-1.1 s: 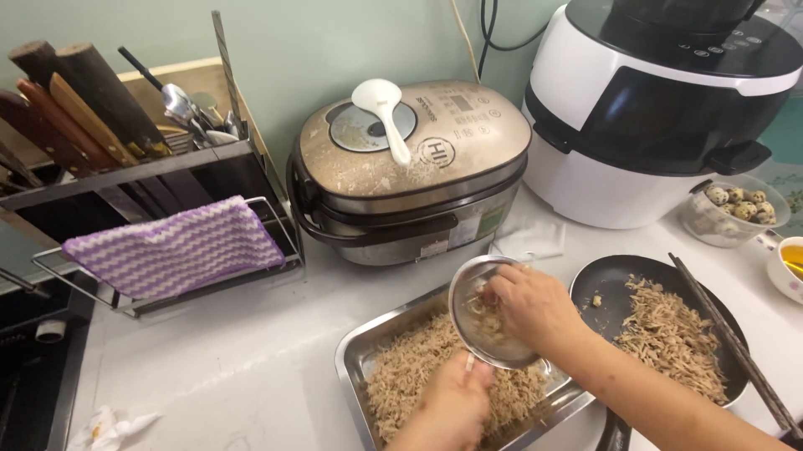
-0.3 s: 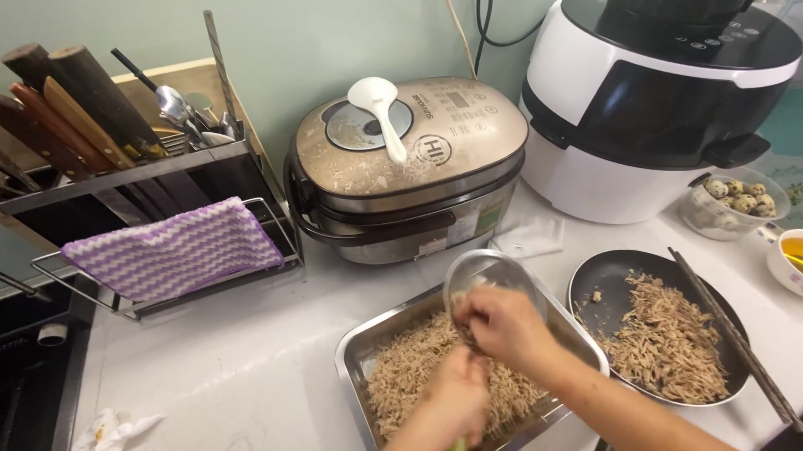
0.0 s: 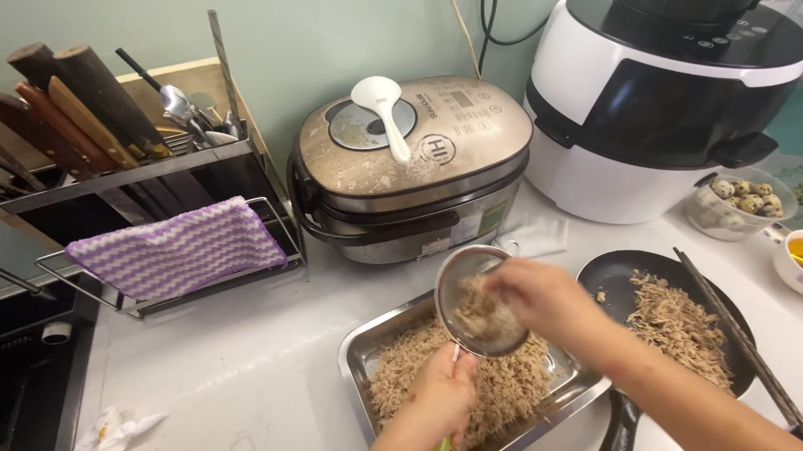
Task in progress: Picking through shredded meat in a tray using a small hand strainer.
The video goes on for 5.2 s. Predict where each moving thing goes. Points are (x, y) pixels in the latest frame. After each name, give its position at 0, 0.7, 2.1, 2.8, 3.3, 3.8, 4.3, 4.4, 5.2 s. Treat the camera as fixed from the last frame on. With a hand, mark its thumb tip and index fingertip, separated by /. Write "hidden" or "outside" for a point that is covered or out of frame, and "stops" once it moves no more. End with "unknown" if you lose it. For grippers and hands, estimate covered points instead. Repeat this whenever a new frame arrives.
small metal mesh strainer with green handle: (482, 301) (476, 299) (501, 283) (478, 278) (486, 307) (495, 298) (481, 280) (487, 281) (470, 281)
small clump of shredded meat: (479, 308) (467, 309) hidden hidden (491, 322) (498, 319) (475, 300) (478, 305) hidden
left hand: (470, 363)/(478, 362) (464, 356)/(470, 363) (445, 330)/(434, 325) (439, 334)/(429, 337) (466, 361)/(469, 373) (476, 355)/(483, 370) (465, 337)/(465, 346) (466, 338)/(462, 346) (434, 338)/(427, 327)
right hand: (504, 293)/(492, 288) (485, 324)/(484, 327) (522, 322)/(518, 317) (491, 332)/(481, 325) (501, 298)/(486, 283) (498, 306)/(493, 299) (492, 313)/(486, 311) (503, 307)/(491, 307) (549, 340)/(536, 323)

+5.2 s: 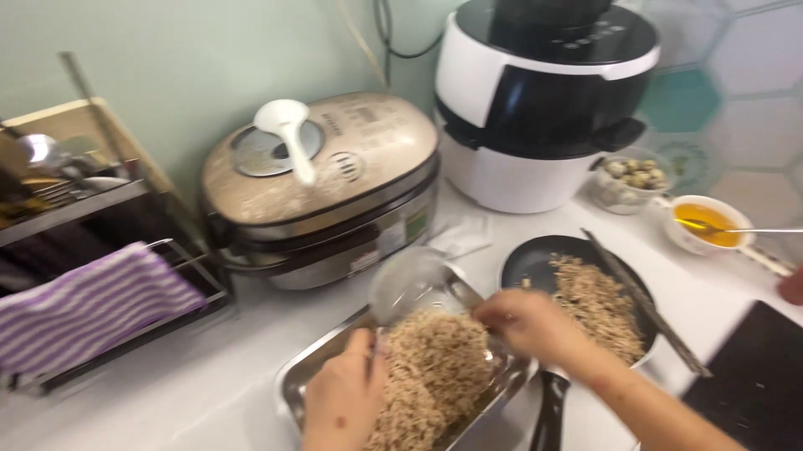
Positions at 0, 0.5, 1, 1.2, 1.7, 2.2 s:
small metal mesh strainer with green handle: (409, 288) (477, 300) (507, 316) (489, 313) (440, 308) (428, 303)
pinch of coarse shredded meat: hidden (550, 311) (526, 298) (479, 326) (429, 309) (420, 320)
left hand: (381, 351)/(373, 342) (459, 358)/(456, 370) (494, 370)/(498, 370) (480, 370)/(485, 374) (432, 363)/(438, 357) (419, 356)/(430, 353)
right hand: (492, 333)/(479, 318) (566, 319)/(552, 316) (546, 303)/(530, 286) (498, 320)/(480, 290) (450, 326)/(446, 326) (433, 329)/(420, 320)

